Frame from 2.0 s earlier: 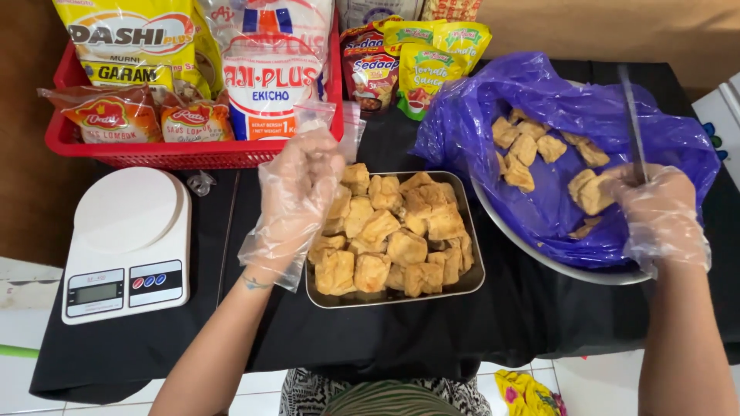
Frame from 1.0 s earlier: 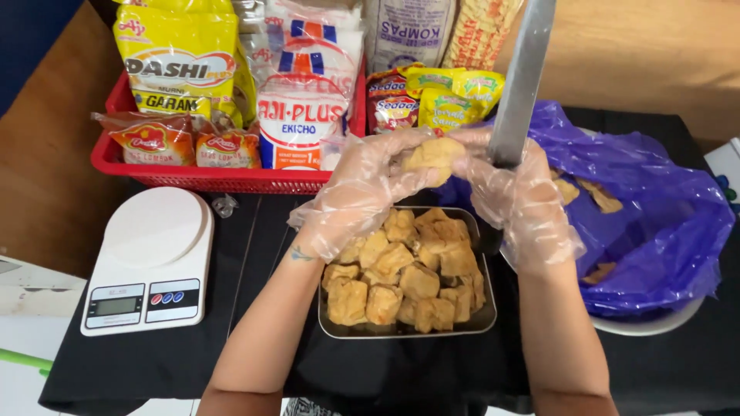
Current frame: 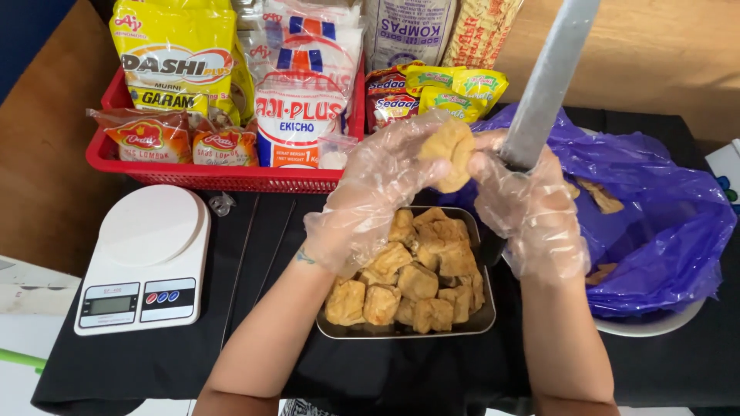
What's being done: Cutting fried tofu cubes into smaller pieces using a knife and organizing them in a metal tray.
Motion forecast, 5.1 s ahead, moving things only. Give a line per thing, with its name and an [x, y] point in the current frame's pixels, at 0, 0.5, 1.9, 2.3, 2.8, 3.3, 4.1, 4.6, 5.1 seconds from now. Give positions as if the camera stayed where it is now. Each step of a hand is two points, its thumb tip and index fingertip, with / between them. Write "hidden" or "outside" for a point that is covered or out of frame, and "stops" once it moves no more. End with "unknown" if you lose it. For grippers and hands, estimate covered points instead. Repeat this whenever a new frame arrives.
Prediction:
kitchen knife with black handle: [530, 129] [520, 135] [524, 137] [468, 135] [405, 159] [461, 141] [413, 158] [471, 124] [424, 151]
fried tofu cube: [447, 155] [434, 143] [452, 147] [390, 112] [361, 103] [418, 143] [384, 131] [458, 141] [422, 142]
left hand: [460, 168]/[451, 115] [436, 154]/[439, 114] [463, 174]/[463, 124] [384, 120]/[387, 96] [358, 106]/[353, 79] [429, 151]/[426, 134] [391, 129]/[390, 92] [434, 154]/[436, 117] [400, 133]/[397, 101]
right hand: [471, 167]/[468, 151] [452, 166]/[461, 145] [464, 158]/[471, 143] [471, 167]/[496, 99] [415, 198]/[427, 138] [448, 187]/[490, 129] [422, 216]/[435, 142] [472, 165]/[500, 100] [428, 210]/[447, 151]

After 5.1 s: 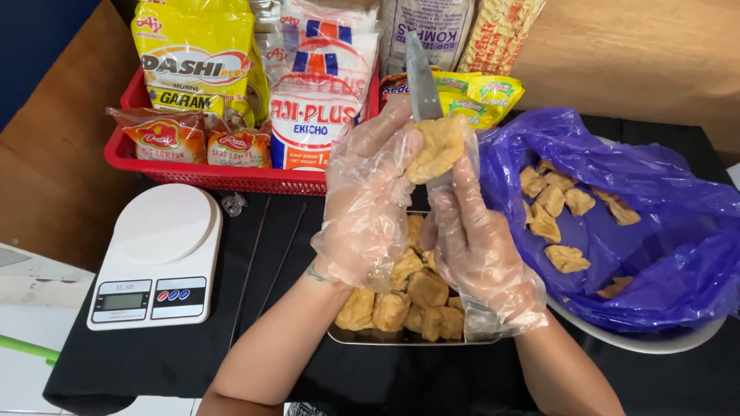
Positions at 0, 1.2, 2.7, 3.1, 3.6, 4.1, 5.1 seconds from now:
kitchen knife with black handle: [436, 156] [533, 145] [574, 139] [575, 140] [569, 138] [548, 144] [574, 145]
fried tofu cube: [437, 148] [476, 162] [473, 151] [474, 151] [470, 148] [467, 149] [498, 174]
left hand: [414, 138]/[412, 106] [452, 164]/[447, 149] [440, 153]/[461, 124] [440, 155]/[463, 122] [437, 152]/[457, 124] [449, 159]/[455, 127] [449, 187]/[483, 171]
right hand: [439, 215]/[460, 157] [498, 171]/[502, 169] [517, 153]/[526, 173] [517, 153]/[522, 164] [514, 151]/[525, 185] [484, 159]/[494, 162] [506, 164]/[513, 163]

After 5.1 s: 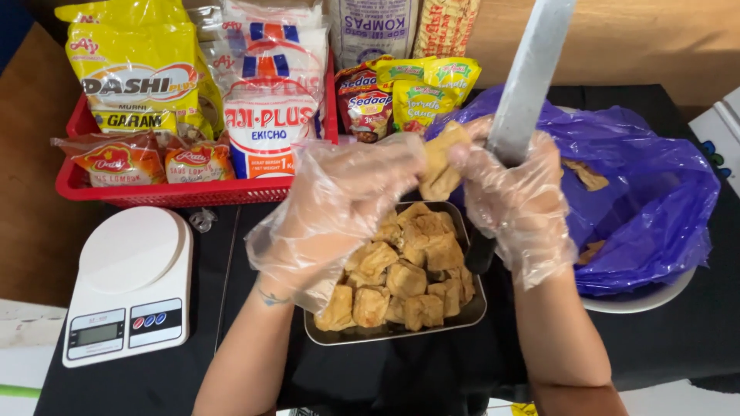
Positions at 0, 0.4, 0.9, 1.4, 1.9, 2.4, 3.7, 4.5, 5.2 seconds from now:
kitchen knife with black handle: [515, 121] [554, 131] [438, 208] [422, 238] [430, 220] [434, 223] [526, 210] [525, 211] [570, 166]
fried tofu cube: [443, 159] [473, 156] [436, 255] [416, 276] [411, 276] [409, 275] [426, 269] stops
purple plastic bag: [590, 194] [590, 194] [590, 194] [590, 194] [590, 194] [590, 194] [590, 194] [590, 194] [572, 187]
left hand: [398, 179]/[427, 159] [213, 120]/[231, 151] [54, 107]/[98, 179] [42, 111]/[107, 181] [89, 105]/[121, 167] [263, 134]/[285, 175] [335, 199]/[337, 230] [334, 198]/[337, 230] [336, 204]/[336, 238]
right hand: [451, 148]/[460, 147] [480, 146]/[483, 140] [432, 256]/[429, 243] [423, 265]/[417, 257] [425, 266]/[429, 248] [425, 269]/[425, 249] [532, 232]/[536, 219] [532, 233]/[536, 219] [575, 184]/[576, 191]

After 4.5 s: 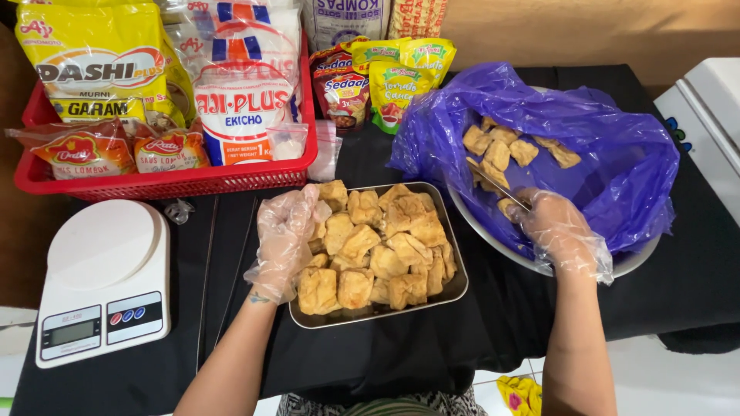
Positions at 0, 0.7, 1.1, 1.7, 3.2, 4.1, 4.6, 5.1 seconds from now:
kitchen knife with black handle: [504, 192] [545, 145] [592, 78] [509, 96] [587, 182] [590, 190] [555, 182] [555, 182]
fried tofu cube: hidden hidden hidden hidden [564, 224] [562, 222] [549, 206] [544, 196]
purple plastic bag: [538, 159] [542, 162] [547, 142] [542, 153] stops
left hand: [316, 185]/[320, 216] [317, 190]/[319, 224] [317, 191]/[312, 231] [319, 190]/[323, 222] [320, 194]/[315, 233] [320, 196]/[315, 232] [310, 189]/[307, 228] [310, 190]/[308, 227]
right hand: [512, 212]/[515, 199] [550, 162]/[551, 169] [583, 105]/[595, 65] [505, 107]/[511, 99] [574, 230]/[580, 191] [569, 223]/[575, 214] [550, 224]/[547, 189] [544, 203]/[556, 190]

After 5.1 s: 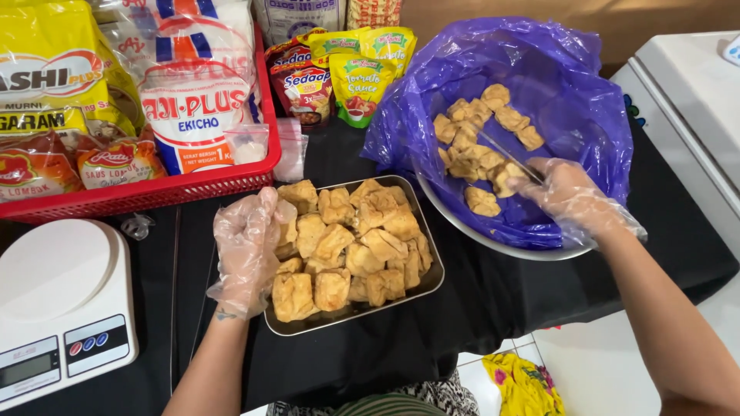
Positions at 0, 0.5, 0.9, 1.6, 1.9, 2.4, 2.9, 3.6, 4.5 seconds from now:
kitchen knife with black handle: [518, 163] [514, 148] [494, 162] [531, 118] [532, 113] [518, 114] [522, 110] [528, 109] [493, 156]
fried tofu cube: [509, 178] [506, 171] [486, 182] [510, 151] [511, 148] [501, 148] [501, 138] [521, 127] [528, 136]
left hand: [270, 191]/[272, 229] [274, 190]/[280, 220] [277, 187]/[284, 219] [268, 192]/[274, 228] [265, 194]/[271, 228] [275, 187]/[282, 217] [276, 189]/[280, 220] [265, 193]/[270, 230] [273, 187]/[279, 220]
right hand: [509, 185]/[520, 170] [513, 173]/[520, 160] [500, 184]/[498, 168] [511, 166]/[517, 149] [517, 139]/[515, 138] [498, 142]/[508, 135] [495, 147]/[506, 130] [515, 135]/[524, 130] [494, 185]/[493, 167]

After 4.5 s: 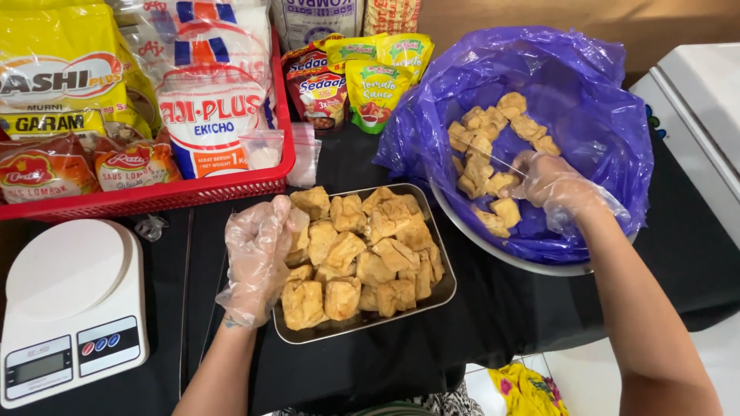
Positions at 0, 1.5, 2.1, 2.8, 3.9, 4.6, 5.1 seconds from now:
kitchen knife with black handle: [509, 166] [551, 117] [556, 110] [417, 158] [435, 151] [366, 247] [413, 231]
fried tofu cube: hidden [529, 152] [510, 142] [347, 185] [354, 217] [313, 202] [321, 210]
left hand: [288, 193]/[293, 226] [280, 203]/[286, 236] [278, 202]/[283, 236] [348, 199]/[342, 181] [354, 245]/[346, 229] [303, 202]/[309, 163] [322, 215]/[320, 162]
right hand: [509, 195]/[509, 177] [539, 148]/[538, 149] [519, 141]/[516, 130] [370, 210]/[375, 184] [430, 183]/[417, 148] [372, 300]/[389, 250] [392, 279]/[423, 229]

